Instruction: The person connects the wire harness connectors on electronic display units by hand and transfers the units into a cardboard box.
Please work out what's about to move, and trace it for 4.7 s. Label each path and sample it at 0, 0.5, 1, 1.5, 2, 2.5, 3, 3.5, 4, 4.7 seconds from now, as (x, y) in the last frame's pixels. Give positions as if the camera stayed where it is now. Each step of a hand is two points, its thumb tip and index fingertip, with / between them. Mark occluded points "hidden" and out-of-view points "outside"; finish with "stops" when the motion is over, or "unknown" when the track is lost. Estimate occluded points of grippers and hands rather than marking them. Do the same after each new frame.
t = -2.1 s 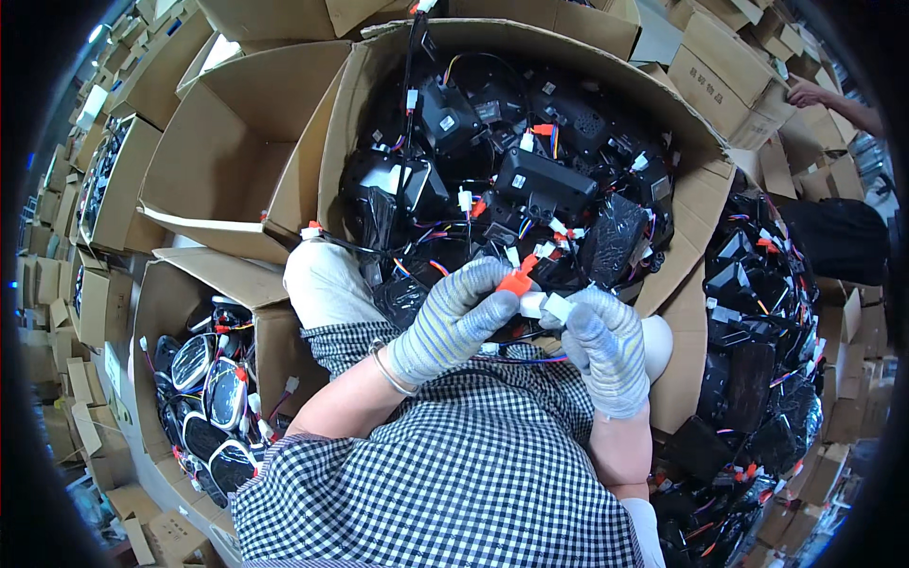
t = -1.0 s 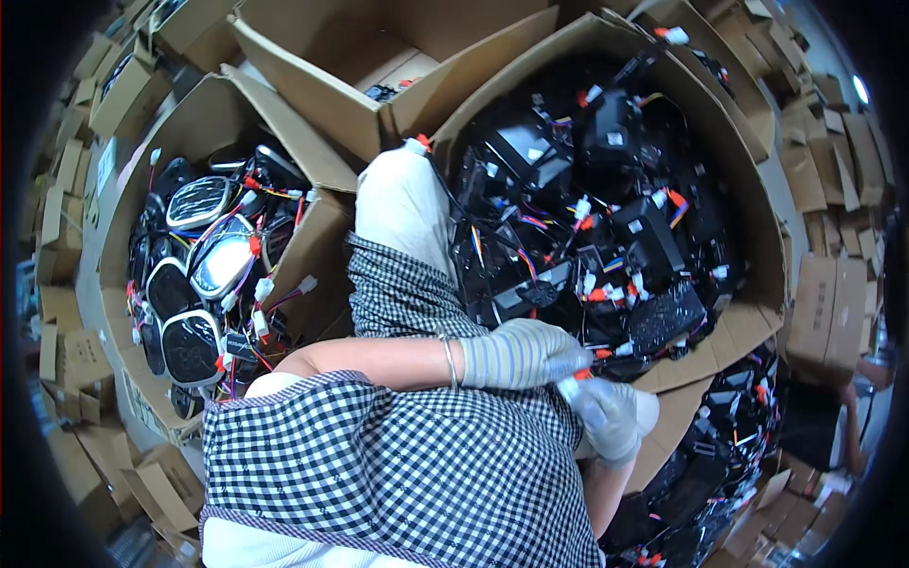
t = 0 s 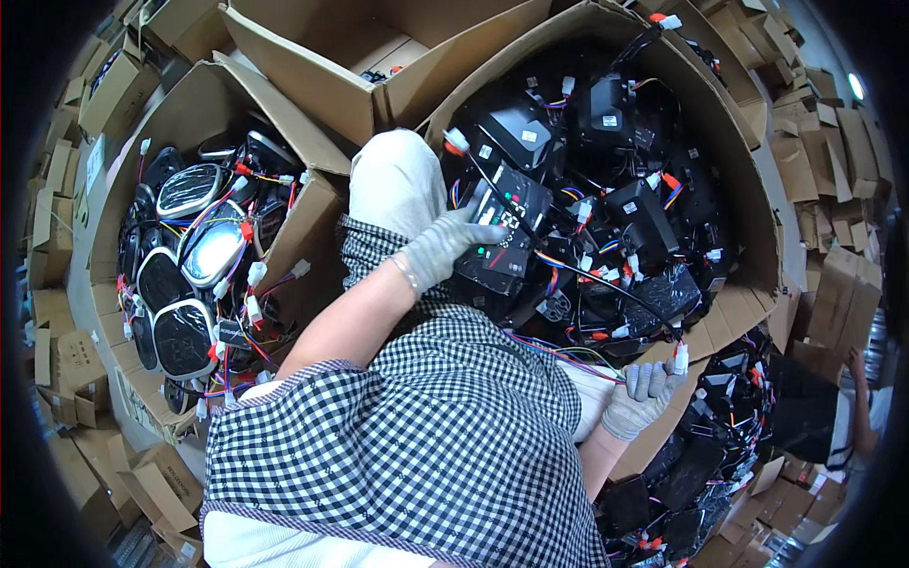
multicolored test cable with white plug: (618, 373) (589, 350) (568, 335) (620, 350) (583, 342) (545, 350) (540, 354) (538, 247) (513, 253) (589, 201)
black display unit with wire harness: (504, 230) outside (402, 53) stops
bunch of black display units with harnesses: hidden (477, 212) (489, 201) (756, 198) (496, 212) (483, 212) (483, 212) (496, 209) (503, 240) (512, 269)
left hand: (506, 235)/(503, 209) outside (495, 191)/(500, 200) (723, 173)/(708, 175) (578, 309)/(571, 306) (542, 330)/(537, 316) (531, 334)/(524, 321) (405, 176)/(416, 147) (487, 161)/(520, 156) (535, 188)/(535, 162)
right hand: (676, 367)/(669, 359) (598, 353)/(584, 351) (576, 339)/(566, 336) (642, 356)/(613, 343) (611, 331)/(578, 330) (552, 347)/(530, 336) (541, 351)/(522, 346) (566, 179)/(554, 176) (523, 257)/(513, 253) (618, 209)/(573, 228)

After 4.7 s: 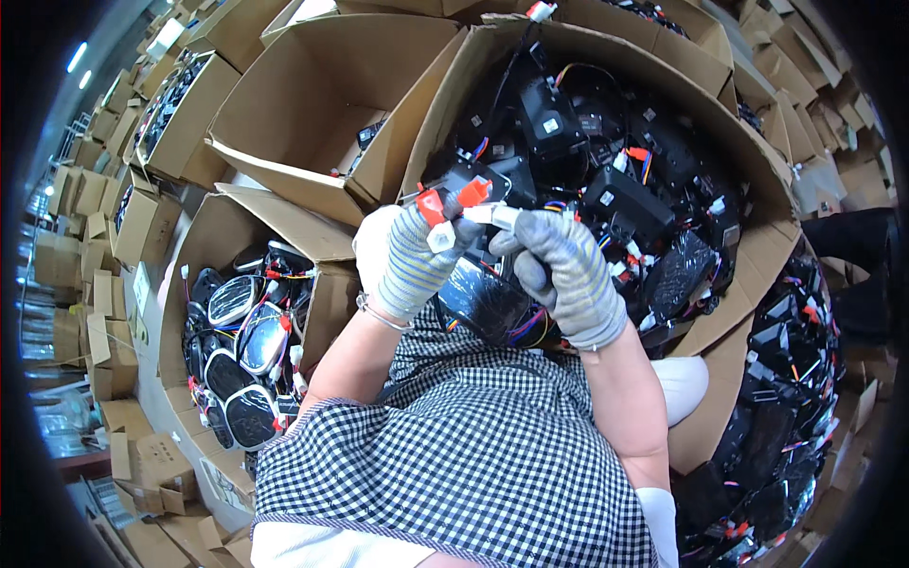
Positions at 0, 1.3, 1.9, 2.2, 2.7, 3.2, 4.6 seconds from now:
multicolored test cable with white plug: (506, 219) (454, 372) (537, 302) (556, 306) (554, 305) (457, 334) (471, 361)
bunch of black display units with harnesses: (486, 298) (470, 309) (473, 294) (489, 262) (480, 270) (463, 282) (462, 294)
left hand: (478, 222)/(471, 199) (430, 384)/(428, 359) (459, 193)/(469, 180) (527, 35)/(522, 33) (430, 284)/(421, 257) (427, 356)/(422, 349) (388, 325)/(373, 310)
right hand: (532, 214)/(504, 247) (452, 372)/(450, 387) (545, 314)/(512, 330) (574, 308)/(545, 322) (563, 310)/(538, 321) (473, 337)/(469, 325) (494, 369)/(490, 358)

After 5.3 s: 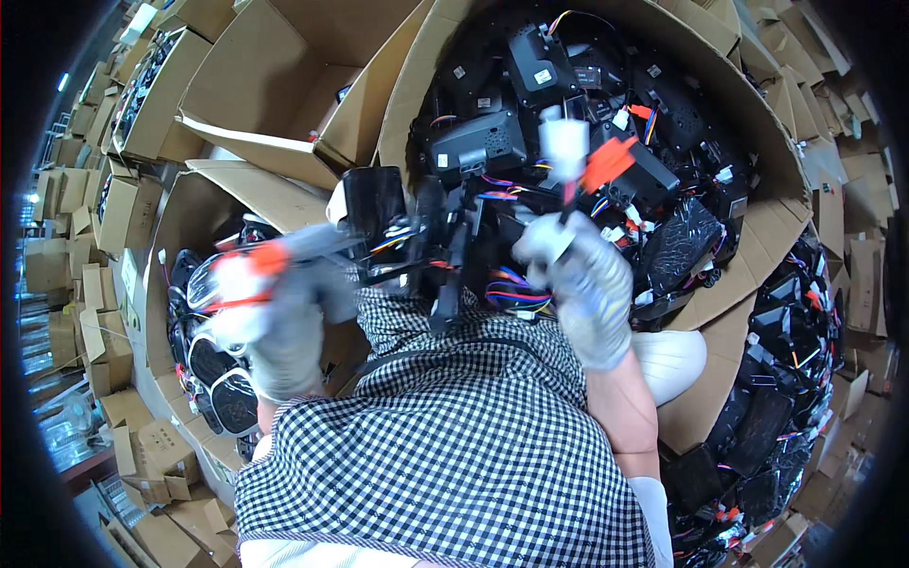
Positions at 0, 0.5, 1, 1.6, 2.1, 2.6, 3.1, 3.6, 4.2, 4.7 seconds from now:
multicolored test cable with white plug: (537, 273) (484, 319) (470, 333) (431, 370) (440, 362) (546, 257) (435, 298) (474, 287) (448, 324) (409, 351)
bunch of black display units with harnesses: (419, 241) (444, 264) (453, 278) (458, 281) (467, 276) (446, 263) (430, 245) (418, 261) (425, 251) (449, 270)
left hand: (276, 266)/(315, 233) (390, 285)/(399, 266) (429, 343)/(459, 317) (394, 374)/(408, 362) (402, 371)/(416, 355) (384, 343)/(402, 327) (405, 293)/(403, 253) (366, 293)/(404, 270) (404, 301)/(419, 297) (370, 356)/(383, 340)
right hand: (549, 260)/(527, 243) (505, 333)/(483, 326) (488, 334)/(482, 366) (424, 372)/(433, 384) (462, 363)/(450, 368) (568, 209)/(546, 213) (430, 350)/(439, 344) (487, 297)/(468, 320) (469, 305)/(441, 330) (412, 353)/(409, 362)

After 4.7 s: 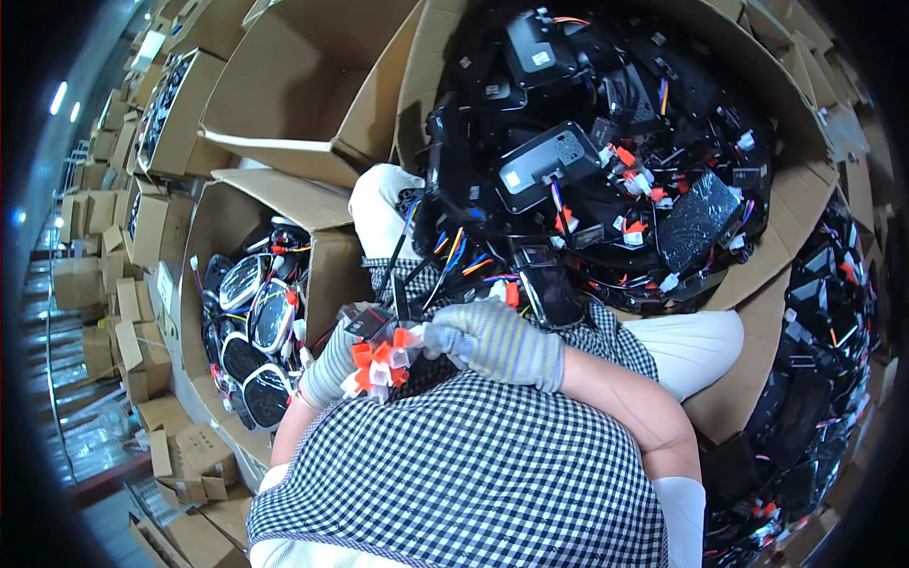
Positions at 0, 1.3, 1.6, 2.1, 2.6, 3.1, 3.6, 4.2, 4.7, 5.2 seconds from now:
multicolored test cable with white plug: (429, 337) (410, 277) (436, 317) (451, 275) (448, 308) (413, 352) (592, 352) (582, 286) (583, 280) (594, 281)
bunch of black display units with harnesses: (469, 256) (434, 248) (430, 239) (431, 237) (454, 238) (456, 243) (385, 168) (333, 95) (334, 118) (334, 118)
black display unit with wire harness: hidden hidden hidden hidden hidden (532, 282) (514, 243) (440, 187) (433, 193) (389, 188)
left hand: (394, 344)/(406, 328) (365, 287)/(371, 272) (389, 277)/(401, 237) (390, 302)/(424, 255) (406, 313)/(427, 290) (377, 373)/(387, 338) (220, 43)/(233, 18) (309, 55)/(310, 57) (364, 109)/(344, 109) (388, 91)/(394, 75)
right hand: (431, 338)/(431, 349) (430, 281)/(426, 278) (431, 324)/(430, 313) (465, 273)/(460, 306) (432, 301)/(440, 336) (400, 355)/(427, 362) (661, 336)/(646, 344) (598, 291)/(573, 307) (594, 286)/(575, 301) (607, 286)/(586, 302)

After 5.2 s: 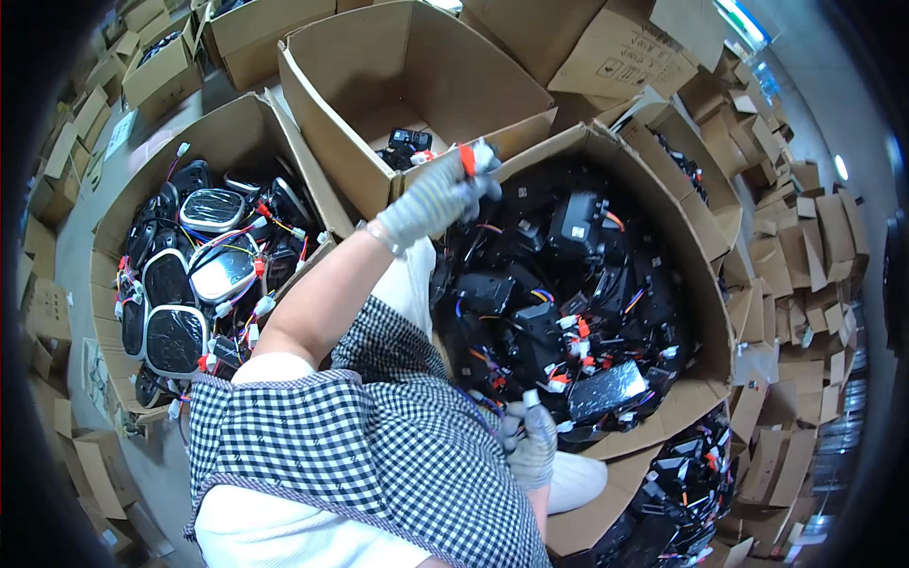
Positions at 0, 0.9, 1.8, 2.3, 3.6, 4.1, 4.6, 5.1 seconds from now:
multicolored test cable with white plug: (531, 400) (454, 387) (414, 407) (477, 368) (551, 384) (449, 408) (450, 377) (500, 345)
black display unit with wire harness: (449, 256) (460, 277) (471, 259) (473, 154) hidden hidden hidden hidden
small bunch of black display units with harnesses: hidden hidden hidden hidden (476, 265) (483, 270) (497, 275) (500, 278)
left hand: (488, 182)/(496, 172) (444, 395)/(442, 375) (462, 262)/(459, 222) (515, 211)/(529, 192) (506, 373)/(520, 354) (437, 411)/(439, 397) (450, 379)/(434, 374) (444, 376)/(430, 365)
right hand: (542, 407)/(515, 412) (461, 391)/(445, 406) (431, 413)/(407, 409) (489, 376)/(462, 383) (559, 391)/(531, 388) (464, 415)/(457, 411) (455, 382)/(446, 383) (503, 357)/(501, 355)

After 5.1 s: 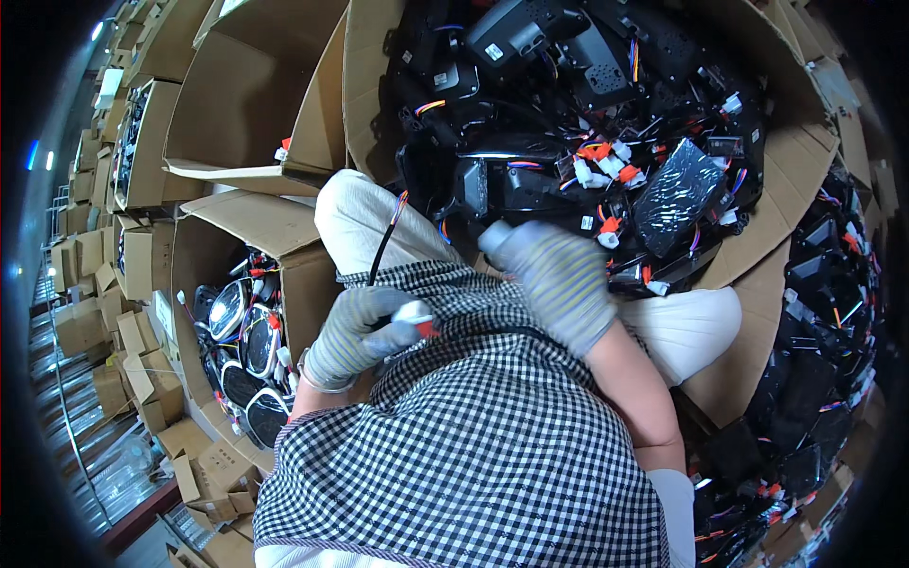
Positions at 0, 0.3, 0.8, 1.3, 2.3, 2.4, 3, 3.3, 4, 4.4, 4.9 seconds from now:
multicolored test cable with white plug: (494, 237) (561, 236) (531, 285) (480, 304) (410, 288) (408, 289) (458, 236) (555, 205) (558, 180) (589, 163) (552, 216)
small bunch of black display units with harnesses: (423, 173) (416, 164) (396, 141) (395, 164) (424, 144) (422, 145) (415, 154) (418, 142) (406, 151) (411, 149) (464, 181)
left hand: (420, 334)/(422, 317) (447, 285)/(470, 245) (473, 295)/(495, 247) (440, 302)/(458, 283) (405, 302)/(402, 276) (403, 304)/(402, 279) (424, 307)/(429, 278) (434, 301)/(439, 278) (444, 299)/(453, 263) (450, 290)/(460, 255) (442, 205)/(445, 170)
right hand: (504, 250)/(506, 245) (565, 173)/(578, 177) (546, 289)/(531, 290) (503, 310)/(504, 299) (438, 292)/(439, 291) (437, 293)/(439, 292) (484, 249)/(483, 250) (596, 123)/(584, 123) (621, 105)/(610, 105) (694, 97)/(677, 83) (484, 261)/(477, 254)

